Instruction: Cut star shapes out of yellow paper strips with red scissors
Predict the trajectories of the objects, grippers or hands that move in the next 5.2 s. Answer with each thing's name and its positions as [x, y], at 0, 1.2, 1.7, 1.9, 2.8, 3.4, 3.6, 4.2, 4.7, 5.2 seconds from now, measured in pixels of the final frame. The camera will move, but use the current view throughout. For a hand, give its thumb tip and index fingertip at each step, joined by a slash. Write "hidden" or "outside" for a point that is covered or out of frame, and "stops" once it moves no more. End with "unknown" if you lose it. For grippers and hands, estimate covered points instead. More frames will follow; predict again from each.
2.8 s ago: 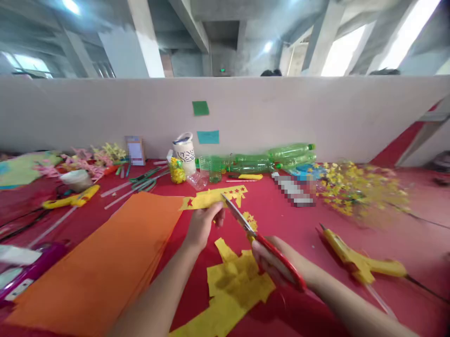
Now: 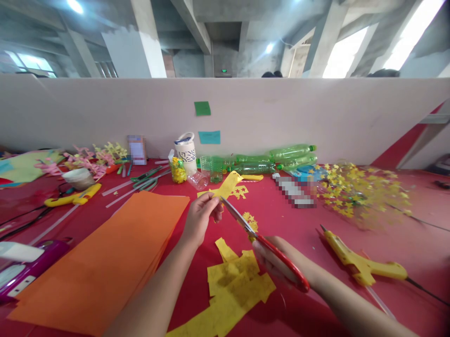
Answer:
yellow paper strip with star cutouts: [228, 185] [224, 189] [218, 185] [218, 185] [222, 183] [234, 188] [232, 189] [235, 200] [236, 207] [236, 208]
left hand: [219, 199]/[220, 205] [217, 200]/[218, 210] [222, 202]/[224, 210] [223, 202]/[224, 211] [220, 202]/[221, 210] [218, 198]/[220, 206] [217, 198]/[218, 204] [218, 202]/[218, 209] [216, 203]/[215, 211] [215, 204]/[214, 212]
right hand: [250, 240]/[268, 265] [250, 248]/[270, 259] [251, 240]/[262, 263] [251, 240]/[262, 264] [251, 238]/[269, 261] [247, 243]/[269, 260] [247, 243]/[267, 259] [248, 247]/[269, 262] [250, 251]/[271, 265] [250, 253]/[271, 264]

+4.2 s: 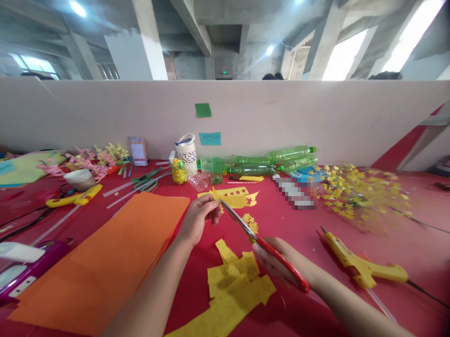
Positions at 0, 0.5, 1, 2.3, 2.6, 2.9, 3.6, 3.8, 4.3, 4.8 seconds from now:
yellow paper strip with star cutouts: [236, 201] [236, 208] [236, 209] [235, 198] [233, 197] [234, 195] [239, 203] [242, 216] [233, 216] [228, 220]
right hand: [248, 248]/[269, 263] [250, 253]/[272, 266] [250, 255]/[272, 265] [252, 243]/[268, 267] [249, 243]/[261, 266] [250, 241]/[261, 267] [247, 246]/[265, 266] [246, 247]/[263, 265] [247, 247]/[265, 265] [249, 248]/[268, 268]

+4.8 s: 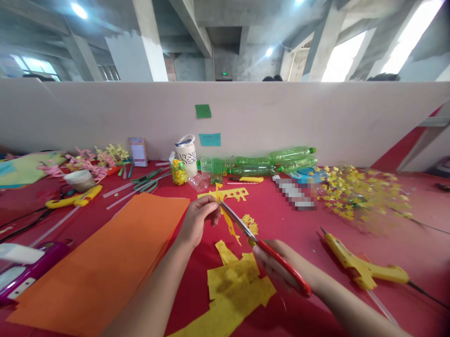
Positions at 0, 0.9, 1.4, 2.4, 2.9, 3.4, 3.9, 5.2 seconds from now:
yellow paper strip with star cutouts: [229, 221] [225, 221] [231, 219] [241, 216] [244, 216] [239, 211] stops

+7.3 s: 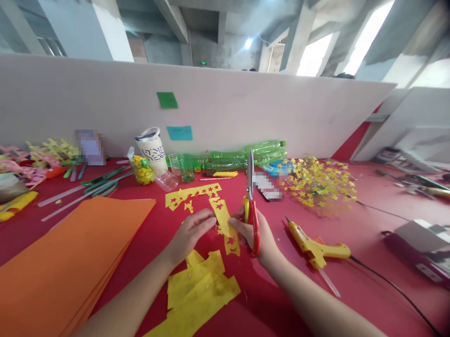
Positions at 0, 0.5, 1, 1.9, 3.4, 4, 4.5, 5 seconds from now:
red-handled scissors: [252, 203] [238, 216] [229, 233] [228, 234] stops
yellow paper strip with star cutouts: [225, 225] [208, 225] [201, 217] [190, 205] [197, 208] stops
left hand: [214, 218]/[217, 225] [210, 212]/[212, 217] unknown
right hand: [228, 218]/[239, 218] [225, 223]/[236, 229] [221, 243]/[238, 246] [218, 239]/[232, 252] [217, 240]/[232, 254] [215, 239]/[226, 260] [212, 238]/[229, 260] [215, 236]/[230, 259]

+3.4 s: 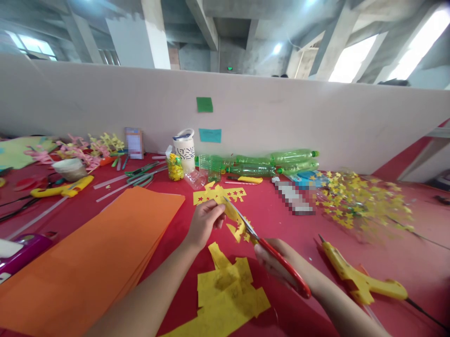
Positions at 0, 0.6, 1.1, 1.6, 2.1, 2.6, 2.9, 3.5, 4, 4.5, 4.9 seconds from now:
yellow paper strip with star cutouts: [231, 211] [231, 210] [232, 211] [229, 209] [218, 204] [221, 200] [223, 199] [218, 199] [213, 201] stops
left hand: [225, 205]/[222, 218] [226, 205]/[226, 216] [227, 205]/[227, 215] [226, 205]/[226, 215] [219, 199]/[219, 203] [221, 199]/[218, 204] [216, 197]/[215, 194] [219, 199]/[225, 215] [219, 201]/[222, 212] stops
right hand: [251, 247]/[265, 265] [251, 246]/[259, 269] [249, 244]/[263, 270] [250, 243]/[263, 270] [248, 246]/[265, 267] [249, 248]/[264, 265] [255, 236]/[264, 262] [249, 243]/[262, 266] [248, 246]/[260, 271] [248, 247]/[263, 270] [246, 251]/[265, 270]

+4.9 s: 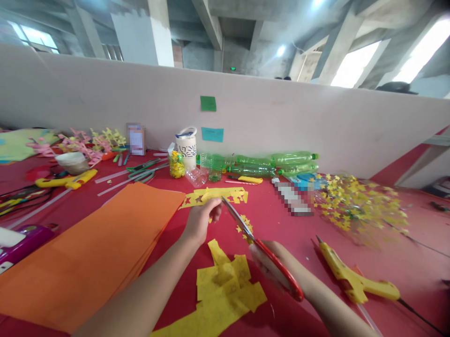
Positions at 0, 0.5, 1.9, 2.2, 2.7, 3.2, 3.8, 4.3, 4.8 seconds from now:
yellow paper strip with star cutouts: [213, 198] [213, 199] [223, 207] [225, 206] [224, 206] [221, 203] [226, 199] [224, 194] [218, 194]
left hand: [220, 198]/[221, 209] [217, 197]/[218, 210] [223, 197]/[221, 202] [224, 198]/[223, 204] [223, 198]/[223, 204] [222, 196]/[222, 201] [220, 196]/[219, 196] [224, 197]/[229, 207] [220, 195]/[219, 208]
right hand: [245, 248]/[263, 267] [247, 244]/[263, 264] [250, 242]/[262, 262] [251, 243]/[261, 265] [250, 241]/[262, 268] [248, 241]/[264, 265] [253, 234]/[263, 259] [251, 239]/[258, 265] [249, 242]/[260, 266]

